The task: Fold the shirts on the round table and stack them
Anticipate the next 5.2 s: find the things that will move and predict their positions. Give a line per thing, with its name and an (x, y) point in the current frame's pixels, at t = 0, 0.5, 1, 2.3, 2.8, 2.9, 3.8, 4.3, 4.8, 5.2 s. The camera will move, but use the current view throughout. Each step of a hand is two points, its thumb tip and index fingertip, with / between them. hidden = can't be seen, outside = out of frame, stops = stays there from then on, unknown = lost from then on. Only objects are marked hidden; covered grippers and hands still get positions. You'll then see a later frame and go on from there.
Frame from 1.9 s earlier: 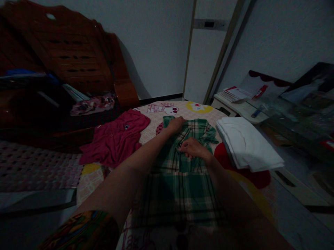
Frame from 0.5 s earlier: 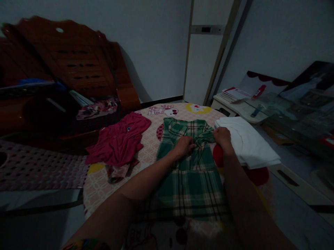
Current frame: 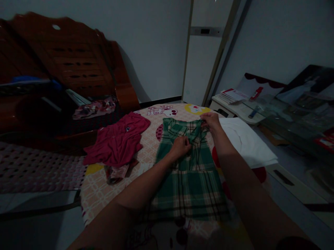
left hand: (188, 146)/(189, 146) (185, 147)/(186, 144) (183, 148)/(190, 142) (184, 149)/(191, 143) (185, 149)/(191, 143) (185, 149)/(191, 143) (184, 144)/(189, 139) (163, 129)/(162, 128) (165, 125)/(162, 121) (176, 156)/(174, 159)
right hand: (200, 118)/(200, 116) (209, 124)/(205, 121) (205, 123)/(203, 124) (206, 123)/(203, 121) (206, 123)/(205, 122) (205, 122)/(205, 121) (187, 126)/(184, 126) (185, 137)/(183, 132) (187, 139)/(184, 133) (195, 169)/(195, 167)

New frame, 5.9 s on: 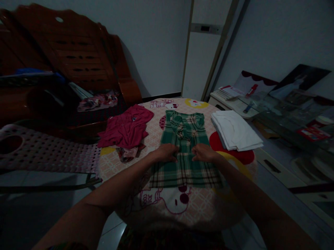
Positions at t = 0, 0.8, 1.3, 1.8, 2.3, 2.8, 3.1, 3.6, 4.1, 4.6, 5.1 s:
green plaid shirt: (185, 149) (185, 149) (186, 139) (186, 137) (185, 135) (185, 135) stops
left hand: (175, 162)/(175, 156) (175, 161)/(175, 159) (178, 124)/(176, 123) (176, 118)/(176, 117) (175, 119)/(175, 118) (176, 114)/(176, 112) (177, 125)/(179, 119) (175, 127)/(175, 121) (174, 127)/(174, 121) (163, 132)/(159, 138) (165, 138)/(161, 140)
right hand: (193, 160)/(195, 157) (197, 162)/(193, 156) (198, 128)/(197, 126) (196, 121)/(196, 120) (193, 122)/(192, 121) (194, 116)/(193, 117) (198, 121)/(197, 121) (202, 121)/(203, 120) (199, 116)/(199, 113) (209, 137)/(211, 143) (208, 140)/(209, 143)

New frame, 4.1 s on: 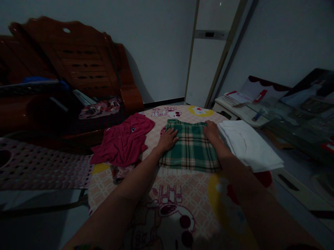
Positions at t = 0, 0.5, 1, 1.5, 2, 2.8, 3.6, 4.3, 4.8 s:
green plaid shirt: (189, 145) (189, 145) (190, 147) (190, 146) (190, 146) (190, 145) (189, 154) (188, 163) (187, 162)
left hand: (177, 138)/(177, 131) (164, 145)/(160, 151) (166, 153)/(162, 155) (165, 155)/(163, 157) (168, 159)/(171, 151) (173, 163)/(179, 157) (162, 175)/(172, 175) (168, 133)/(169, 128) (170, 132)/(170, 133)
right hand: (205, 127)/(204, 123) (217, 152)/(218, 158) (216, 156)/(217, 159) (216, 161)/(219, 160) (216, 159)/(214, 156) (193, 171)/(193, 166) (208, 179)/(202, 179) (212, 139)/(212, 135) unknown

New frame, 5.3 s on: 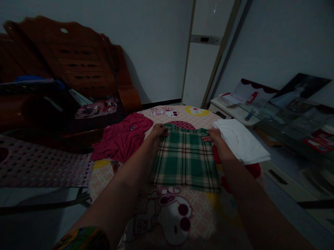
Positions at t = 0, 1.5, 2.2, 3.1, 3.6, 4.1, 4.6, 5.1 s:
green plaid shirt: (186, 158) (185, 169) (185, 166) (188, 165) (237, 136) (243, 143) stops
left hand: (169, 128)/(166, 128) (161, 152)/(159, 158) (165, 146)/(169, 145) (167, 144)/(163, 144) (208, 107)/(208, 106) (241, 116)/(242, 106) (185, 138)/(188, 131) (139, 135)/(139, 132)
right hand: (204, 131)/(205, 130) (213, 159)/(212, 164) (205, 155)/(201, 149) (216, 155)/(217, 154) (264, 143)/(267, 141) (268, 149)/(270, 150) (206, 144)/(204, 140) (191, 147)/(188, 144)

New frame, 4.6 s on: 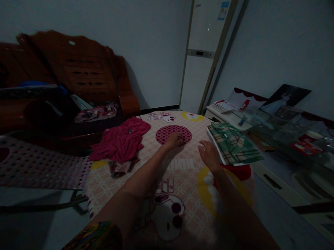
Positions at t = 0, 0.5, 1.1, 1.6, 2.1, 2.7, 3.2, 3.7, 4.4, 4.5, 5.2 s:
magenta shirt: (121, 140) (118, 141) (137, 141) (162, 145) (168, 145) (166, 140) (169, 145) (166, 146) (171, 146) (169, 145) (174, 146)
left hand: (181, 141)/(183, 134) (137, 138)/(137, 136) (172, 138)/(174, 139) (167, 137)/(170, 137) (158, 150)/(159, 148) (177, 159)/(177, 160) (155, 141)/(161, 134) (151, 123)/(151, 125) (153, 130)/(158, 130) (150, 127)/(155, 126) (156, 136)/(162, 134)
right hand: (200, 146)/(198, 142) (186, 150)/(183, 147) (172, 152)/(171, 149) (190, 143)/(188, 143) (200, 142)/(199, 141) (175, 147)/(174, 150) (178, 155)/(176, 151) (182, 158)/(181, 154) (191, 150)/(190, 146) (184, 160)/(184, 153) (199, 144)/(198, 142)

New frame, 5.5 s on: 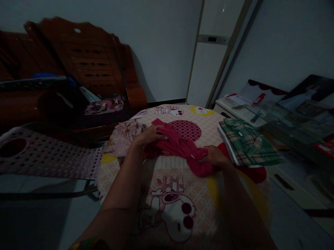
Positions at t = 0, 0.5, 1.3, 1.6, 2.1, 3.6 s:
magenta shirt: (181, 147) (187, 143) (199, 160) (186, 145) (182, 135) (183, 140)
left hand: (167, 138)/(168, 134) (165, 131)/(169, 130) (167, 156)/(163, 153) (168, 122)/(171, 122) (162, 109)/(159, 103) (157, 140)/(152, 145)
right hand: (199, 161)/(202, 157) (216, 146)/(216, 145) (241, 145)/(238, 140) (226, 125)/(225, 120) (212, 113)/(216, 107) (225, 145)/(225, 145)

